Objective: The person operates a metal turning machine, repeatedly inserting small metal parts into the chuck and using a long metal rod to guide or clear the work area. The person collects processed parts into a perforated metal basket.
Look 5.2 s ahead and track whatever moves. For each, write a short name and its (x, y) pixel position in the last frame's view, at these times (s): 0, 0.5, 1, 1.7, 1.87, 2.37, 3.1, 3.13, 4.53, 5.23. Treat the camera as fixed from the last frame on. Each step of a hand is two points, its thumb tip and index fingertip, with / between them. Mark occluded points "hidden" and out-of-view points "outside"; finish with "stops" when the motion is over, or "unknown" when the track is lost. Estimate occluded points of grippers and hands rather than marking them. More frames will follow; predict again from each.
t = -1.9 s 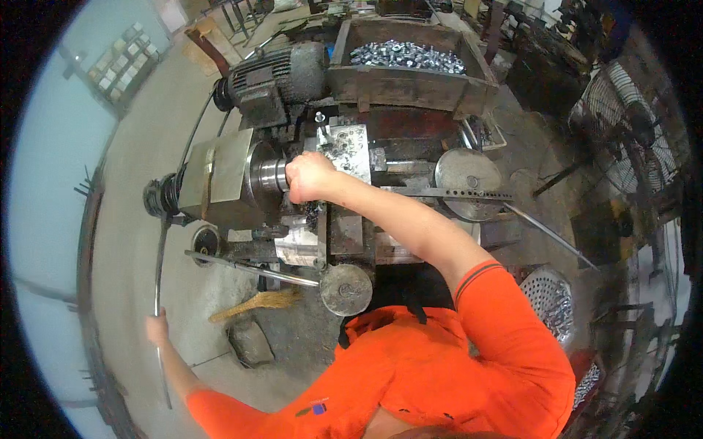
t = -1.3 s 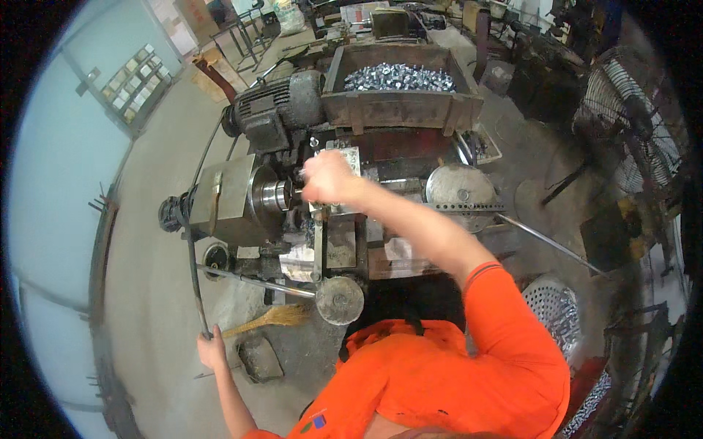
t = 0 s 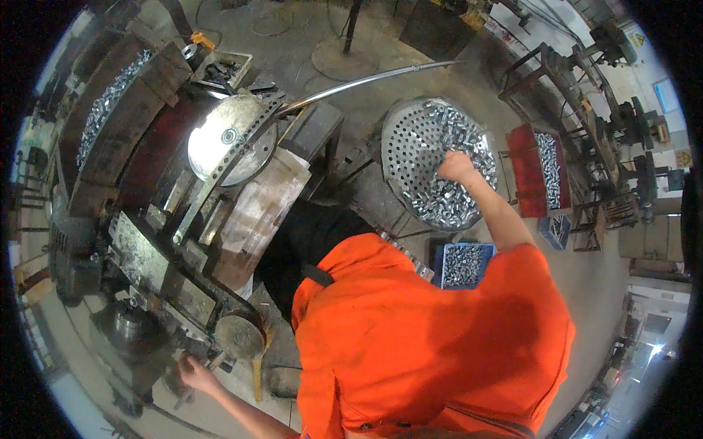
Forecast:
long steel clamping lever: (154, 408) (154, 408) (154, 408) (154, 408) (154, 408) outside (195, 437) stops
long steel feed lever with large disc: (346, 86) (346, 86) (346, 86) (346, 86) (346, 86) (346, 86) (346, 86) (346, 86) (335, 145) (344, 118)
small silver metal fitting: hidden (431, 168) (428, 148) (333, 117) (187, 203) (135, 282) (133, 293) stops
left hand: (187, 357)/(183, 353) (188, 357)/(184, 352) (188, 360)/(181, 357) (192, 347)/(187, 342) (186, 378)/(181, 372) (258, 434)/(255, 438) outside outside (185, 380)/(193, 376) (185, 378)/(194, 376)
right hand: (441, 168)/(448, 163) (432, 163)/(433, 162) (426, 149)/(430, 144) (348, 128)/(337, 120) (217, 214)/(196, 214) (143, 291)/(139, 288) (130, 304)/(132, 292) (131, 304)/(132, 294) (404, 183)/(400, 178) (406, 128)/(401, 109)

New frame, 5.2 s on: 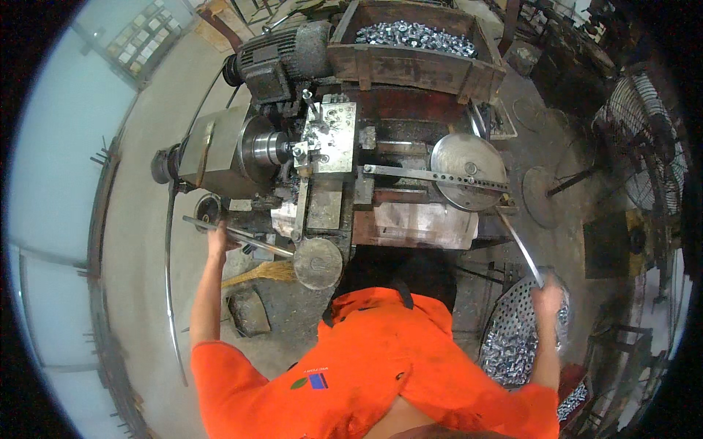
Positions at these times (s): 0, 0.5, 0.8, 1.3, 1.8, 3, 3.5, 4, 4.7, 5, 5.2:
long steel clamping lever: (168, 244) (168, 244) (168, 244) (168, 244) (172, 239) (183, 225) (179, 210) (173, 224) (185, 232) stops
long steel feed lever with large disc: (516, 239) (547, 227) stops
small silver metal fitting: hidden hidden hidden hidden hidden hidden hidden (560, 296) (555, 296) (493, 190) (345, 134)
left hand: (224, 218)/(229, 226) (253, 242)/(245, 242) (271, 246)/(264, 251) (251, 255)/(244, 250) (174, 285)/(168, 290) (198, 263)/(199, 262) (189, 262)/(193, 259) (186, 252)/(187, 253) (196, 257)/(199, 258) (198, 258)/(199, 259) (204, 274)/(193, 270)
right hand: (536, 290)/(547, 276) (510, 265)/(525, 242) (495, 271)/(500, 256) (436, 181)/(431, 160) (294, 160)/(299, 154) (389, 95)/(380, 54) (556, 288)/(558, 278) (544, 311)/(552, 307) (550, 297)/(552, 297) (502, 217)/(489, 204) (359, 168)/(339, 152)

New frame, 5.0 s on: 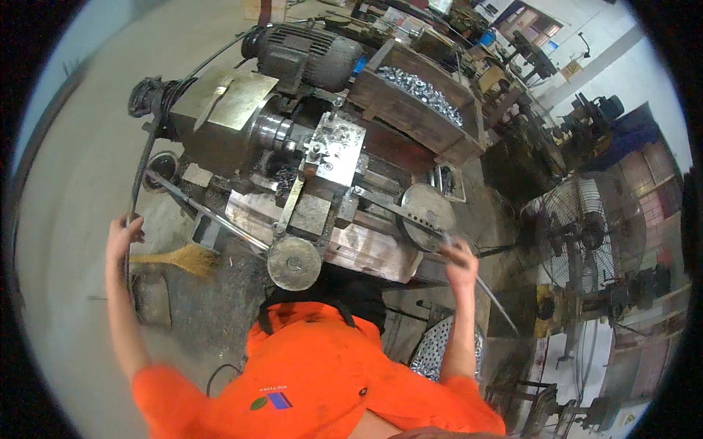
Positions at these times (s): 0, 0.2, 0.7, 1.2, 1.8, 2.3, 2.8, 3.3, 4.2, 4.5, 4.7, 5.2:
long steel clamping lever: (135, 192) (138, 190) (133, 211) (105, 192) (116, 183) stops
long steel feed lever with large disc: (481, 283) (481, 283) (481, 283) (481, 283) (481, 283) (473, 275) (437, 289) (433, 297) (485, 281) stops
small silver metal fitting: (447, 239) (356, 152) (298, 141) (301, 136) (293, 141) stops
left hand: (140, 218)/(138, 220) (141, 240)/(128, 230) (137, 275)/(128, 274) (78, 248)/(76, 243) (197, 238)/(192, 227) (179, 228)/(176, 218) (176, 183)/(177, 193) (179, 182)/(180, 197) (202, 228)/(189, 232) (205, 237)/(194, 237) (202, 239)/(193, 239) (100, 226)/(90, 216)
right hand: (452, 261)/(445, 249) (367, 187)/(355, 166) (300, 155)/(296, 147) (295, 140)/(302, 137) (401, 218)/(400, 205) (479, 295)/(487, 285) (435, 342)/(438, 339) (419, 347)/(424, 337) (430, 317)/(437, 304) (437, 306)/(439, 295) (448, 275)/(449, 260) (317, 150)/(315, 136)

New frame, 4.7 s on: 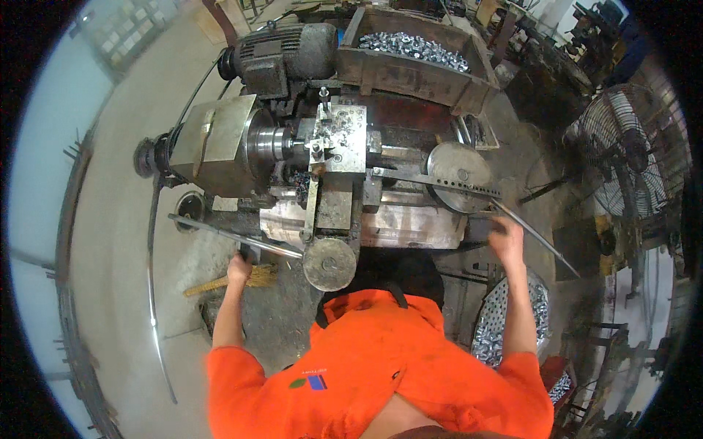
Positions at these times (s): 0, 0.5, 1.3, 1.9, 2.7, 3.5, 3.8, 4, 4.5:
long steel clamping lever: (151, 239) (152, 241) (170, 231) (165, 201) (161, 213) (172, 236) (176, 251) (174, 252) (159, 253)
small silver metal fitting: hidden hidden hidden hidden (536, 290) (379, 151) (311, 138) stops
left hand: (249, 257)/(241, 258) (149, 279)/(137, 274) (189, 290)/(179, 296) (177, 258)/(175, 256) (166, 248)/(168, 252) (185, 274)/(174, 274) (195, 308)/(180, 299) (194, 305)/(181, 300) (162, 308)/(157, 307)
right hand: (494, 234)/(492, 218) (318, 148)/(312, 134) (294, 160)/(298, 151) (427, 101)/(428, 72) (530, 300)/(534, 295) (399, 188)/(378, 169) (317, 157)/(309, 148) (309, 155)/(302, 148) (298, 148)/(304, 141)

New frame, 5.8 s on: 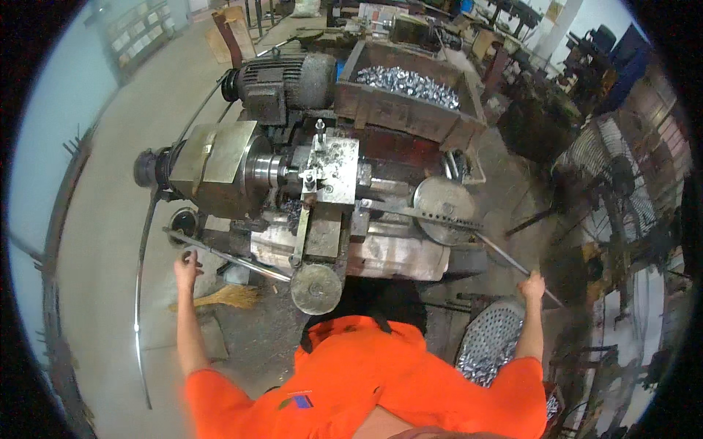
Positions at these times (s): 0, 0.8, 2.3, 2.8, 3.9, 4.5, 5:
long steel clamping lever: (142, 250) (142, 250) (142, 250) (147, 246) (161, 242) (168, 296) (168, 296)
long steel feed lever with large disc: (505, 255) (461, 283) (513, 259) stops
small silver metal fitting: (289, 172) (289, 172) (289, 172) (291, 171) (355, 114) hidden hidden
left hand: (196, 251)/(193, 252) (200, 236)/(202, 244) (235, 279)/(226, 274) (146, 297)/(138, 294) (173, 299)/(163, 302) (231, 256)/(228, 249) (245, 241)/(242, 233)
right hand: (520, 287)/(530, 276) (458, 340)/(459, 336) (471, 248)/(470, 232) (295, 180)/(296, 172) (349, 145)/(352, 132) (512, 254)/(513, 239) (504, 343)/(503, 343)

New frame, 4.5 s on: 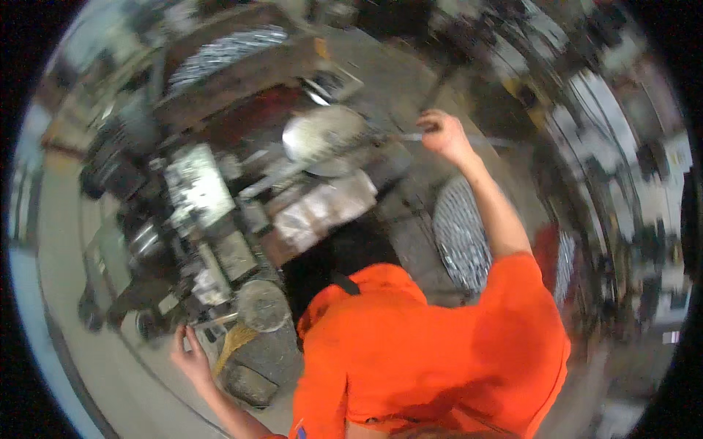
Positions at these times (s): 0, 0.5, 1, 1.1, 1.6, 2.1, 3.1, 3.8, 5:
long steel clamping lever: (132, 357) (132, 357) (132, 357) (132, 357) (132, 357) (132, 357) (132, 357) (173, 381) (145, 379)
small silver metal fitting: hidden hidden hidden hidden (485, 195) (453, 175) (261, 288) (172, 215) (175, 218)
left hand: (188, 329)/(182, 325) (190, 304)/(184, 299) (206, 309)/(202, 301) (219, 324)/(213, 314) (291, 332)/(295, 336) (289, 336)/(278, 325) (249, 297)/(264, 306) (202, 406)/(195, 408) (216, 338)/(206, 334)
right hand: (429, 140)/(421, 125) (483, 218)/(482, 219) (487, 211)/(495, 205) (487, 211)/(494, 203) (481, 201)/(483, 201) (463, 174)/(453, 174) (286, 309)/(266, 306) (179, 227)/(178, 219) (349, 161)/(337, 150)

